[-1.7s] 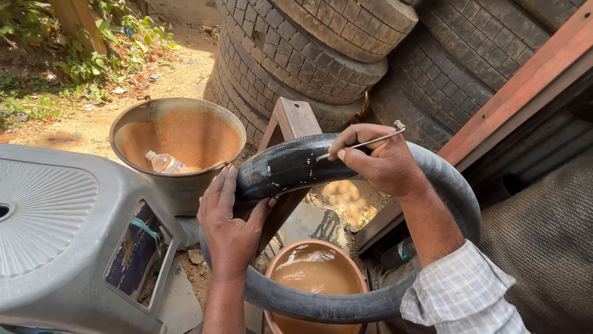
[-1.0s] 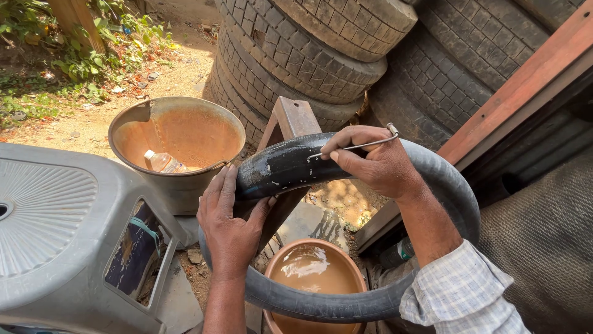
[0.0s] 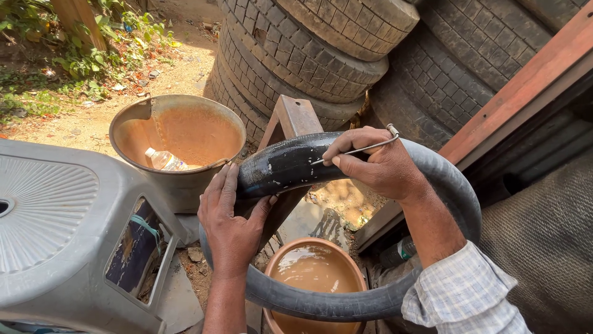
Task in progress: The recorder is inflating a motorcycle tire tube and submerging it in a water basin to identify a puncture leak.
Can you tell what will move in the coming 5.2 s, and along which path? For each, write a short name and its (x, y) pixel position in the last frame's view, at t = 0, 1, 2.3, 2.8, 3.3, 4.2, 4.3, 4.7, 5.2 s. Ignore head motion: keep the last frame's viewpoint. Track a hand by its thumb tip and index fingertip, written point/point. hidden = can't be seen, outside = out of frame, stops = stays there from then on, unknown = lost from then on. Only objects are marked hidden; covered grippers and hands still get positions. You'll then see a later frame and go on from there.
black rubber inner tube: (296, 161) (296, 162) (294, 159) (292, 159) (303, 165) (285, 166) stops
thin bent metal tool: (360, 149) (362, 148) (361, 159) (359, 162) (375, 163) (353, 169) (353, 167) (351, 177) (352, 178)
left hand: (270, 199)/(235, 165) (271, 201)/(234, 165) (270, 198)/(233, 163) (266, 198)/(229, 164) (277, 200)/(238, 168) (262, 202)/(223, 169) stops
right hand: (337, 160)/(327, 155) (340, 160)/(330, 155) (341, 169)/(332, 167) (338, 171)/(329, 169) (349, 169)/(343, 164) (331, 178)/(321, 177) (331, 176)/(323, 176) (328, 181)/(320, 182) (329, 181)/(320, 180)

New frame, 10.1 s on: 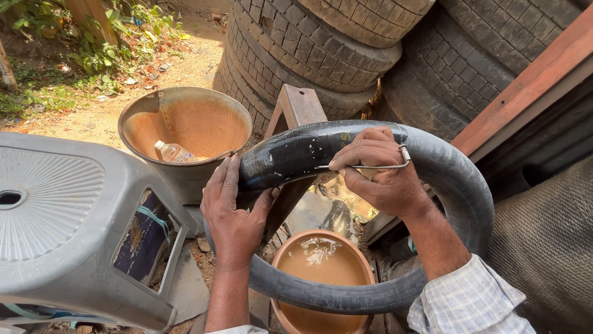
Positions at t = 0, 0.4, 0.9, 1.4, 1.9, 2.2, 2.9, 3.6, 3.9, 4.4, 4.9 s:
thin bent metal tool: (368, 167) (369, 168) (366, 167) (366, 169) (357, 174) (359, 174) (362, 171) (352, 173) stops
right hand: (346, 174)/(337, 172) (349, 174)/(338, 172) (345, 175)/(336, 172) (342, 176)/(333, 174) (334, 177)/(325, 178) (335, 178)/(326, 176) (337, 178)/(328, 175) (330, 178)/(322, 176) (332, 178)/(321, 177) (330, 178)/(320, 176) (327, 178)/(318, 176)

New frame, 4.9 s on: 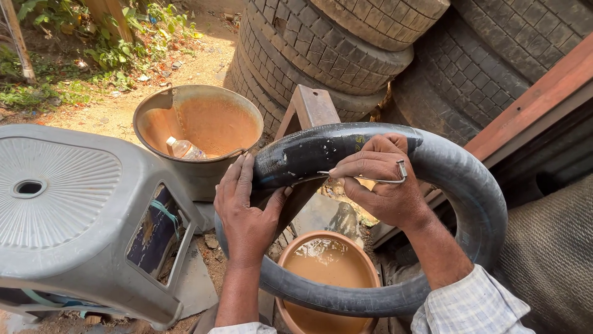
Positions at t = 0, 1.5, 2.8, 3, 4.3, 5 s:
black rubber inner tube: (309, 152) (310, 152) (319, 161) (319, 163) (322, 161) (313, 163)
thin bent metal tool: (368, 179) (366, 181) (392, 132) (379, 135) (402, 147) (376, 157)
left hand: (288, 191)/(251, 155) (288, 191)/(250, 155) (292, 201)/(277, 152) (292, 200)/(278, 153) (279, 194)/(275, 145) (314, 195)/(273, 146)
right hand: (344, 181)/(335, 178) (342, 182)/(333, 178) (366, 142)/(353, 132) (360, 142)/(349, 138) (380, 152)/(363, 146) (358, 163)/(346, 160)

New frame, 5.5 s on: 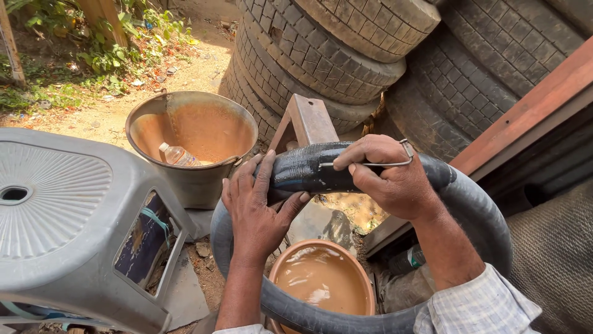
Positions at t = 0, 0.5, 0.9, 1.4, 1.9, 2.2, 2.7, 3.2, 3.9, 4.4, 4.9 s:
right hand: (356, 170)/(343, 166) (356, 171)/(342, 168) (356, 171)/(344, 167) (357, 169)/(344, 166) (356, 169)/(343, 167) (354, 172)/(342, 170) (356, 174)/(342, 172) (355, 180)/(342, 180) stops

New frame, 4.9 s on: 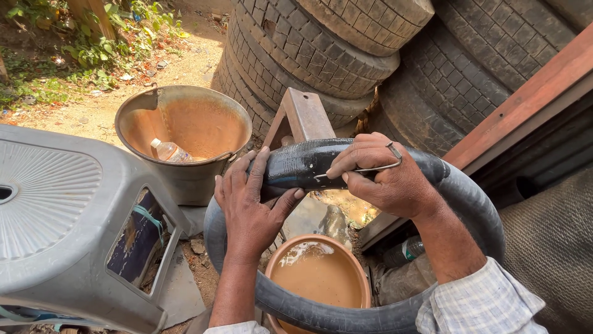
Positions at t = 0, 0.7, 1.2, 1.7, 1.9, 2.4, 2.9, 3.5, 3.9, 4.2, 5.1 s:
thin bent metal tool: (363, 170) (364, 169) (364, 168) (363, 169) (364, 169) (364, 171) (363, 172) (363, 171) (363, 172) (364, 177) (374, 189)
right hand: (350, 178)/(336, 177) (350, 177)/(336, 176) (352, 177)/(338, 177) (352, 177)/(339, 177) (353, 177)/(340, 178) (352, 178)/(340, 179) (352, 179)/(340, 180) (353, 179)/(342, 179) (353, 179)/(340, 180) (353, 185)/(344, 186) (359, 191)/(347, 191)

